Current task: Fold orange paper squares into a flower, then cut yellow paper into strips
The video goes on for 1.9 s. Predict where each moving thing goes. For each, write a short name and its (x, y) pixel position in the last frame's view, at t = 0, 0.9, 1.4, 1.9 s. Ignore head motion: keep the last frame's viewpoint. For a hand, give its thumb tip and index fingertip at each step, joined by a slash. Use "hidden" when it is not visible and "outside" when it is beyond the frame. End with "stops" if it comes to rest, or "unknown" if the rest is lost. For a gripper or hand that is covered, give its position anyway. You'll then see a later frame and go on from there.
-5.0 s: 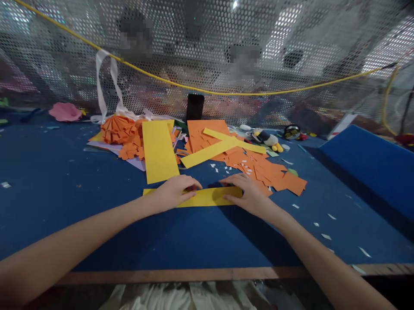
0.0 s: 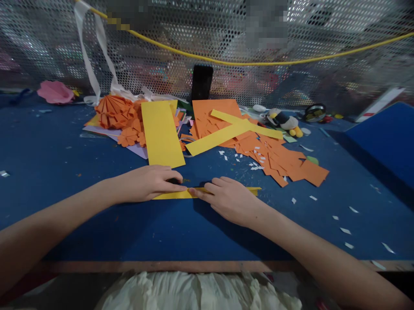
left hand: (171, 188)/(186, 191) (132, 184)/(156, 193) (169, 205)/(168, 212) (192, 212)/(197, 202)
right hand: (206, 200)/(191, 191) (207, 200)/(191, 191) (206, 201)/(192, 190) (217, 202)/(206, 195)

